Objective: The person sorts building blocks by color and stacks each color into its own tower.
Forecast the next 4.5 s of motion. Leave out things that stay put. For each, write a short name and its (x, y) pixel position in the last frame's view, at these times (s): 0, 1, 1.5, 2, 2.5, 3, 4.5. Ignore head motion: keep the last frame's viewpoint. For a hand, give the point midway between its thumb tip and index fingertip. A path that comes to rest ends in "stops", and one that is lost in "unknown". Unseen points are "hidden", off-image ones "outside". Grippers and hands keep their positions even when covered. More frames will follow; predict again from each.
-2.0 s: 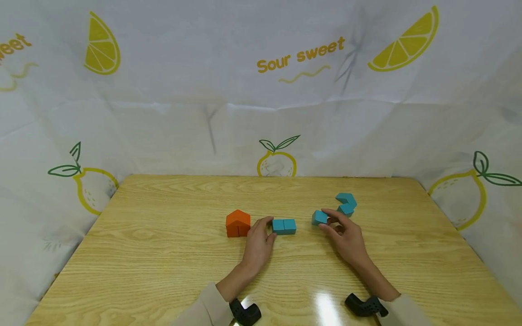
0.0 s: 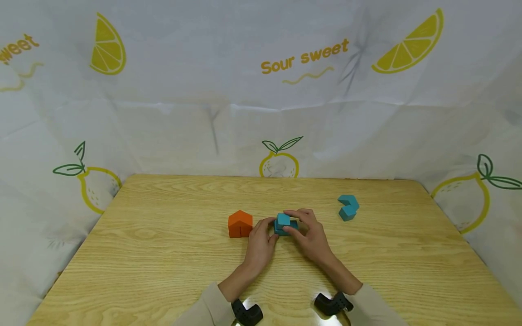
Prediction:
right hand: (291, 222) (290, 223) (290, 222) (290, 222) (290, 221) (292, 220) (349, 200)

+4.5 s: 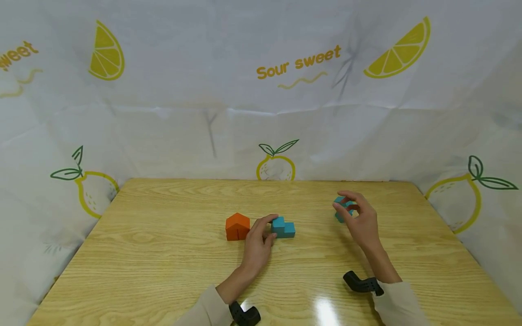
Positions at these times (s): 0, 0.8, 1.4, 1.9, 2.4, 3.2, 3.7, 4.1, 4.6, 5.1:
small blue cube block: (342, 216) (342, 216) (343, 214) (344, 214) (342, 215) (343, 215) (342, 214) (340, 213) (337, 210) (329, 209)
right hand: (344, 201) (358, 204) (352, 211) (350, 213) (350, 215) (350, 216) (350, 215) (347, 213) (345, 211) (336, 210)

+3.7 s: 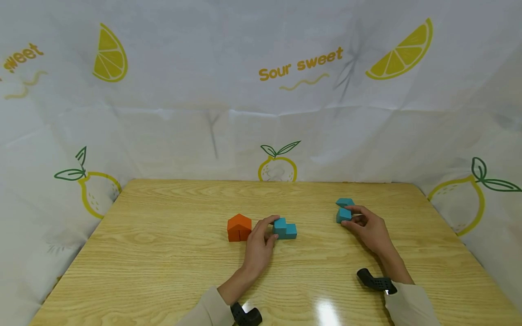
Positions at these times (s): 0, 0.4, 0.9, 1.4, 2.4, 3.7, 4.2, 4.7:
small blue cube block: (344, 216) (341, 214) (339, 211) (330, 211) (313, 216) (293, 224) stops
right hand: (352, 216) (349, 214) (347, 212) (338, 212) (320, 217) (300, 227) stops

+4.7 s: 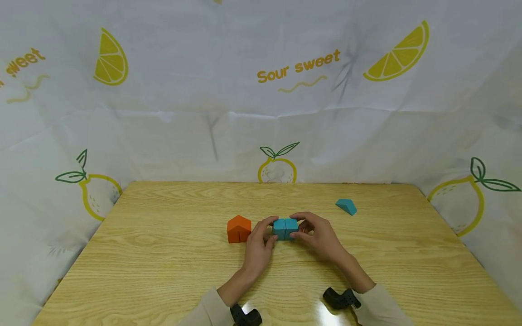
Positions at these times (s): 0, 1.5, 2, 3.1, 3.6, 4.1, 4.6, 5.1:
right hand: (298, 228) (297, 228) (298, 227) (346, 203) (355, 204) (357, 204) (356, 206) (354, 207)

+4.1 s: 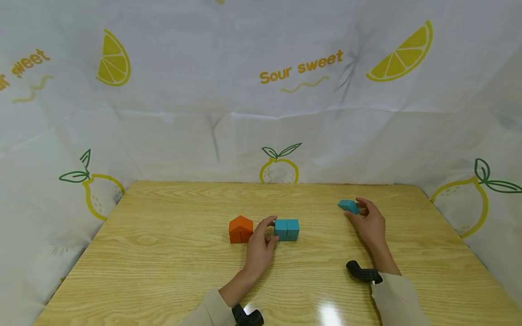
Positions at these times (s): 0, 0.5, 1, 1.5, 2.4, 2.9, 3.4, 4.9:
blue triangular block: (349, 206) (347, 206) (345, 206) (343, 205) (331, 202) (320, 204) (309, 207) (288, 222)
right hand: (360, 205) (358, 207) (356, 208) (355, 206) (342, 203) (332, 205) (321, 209) (298, 223)

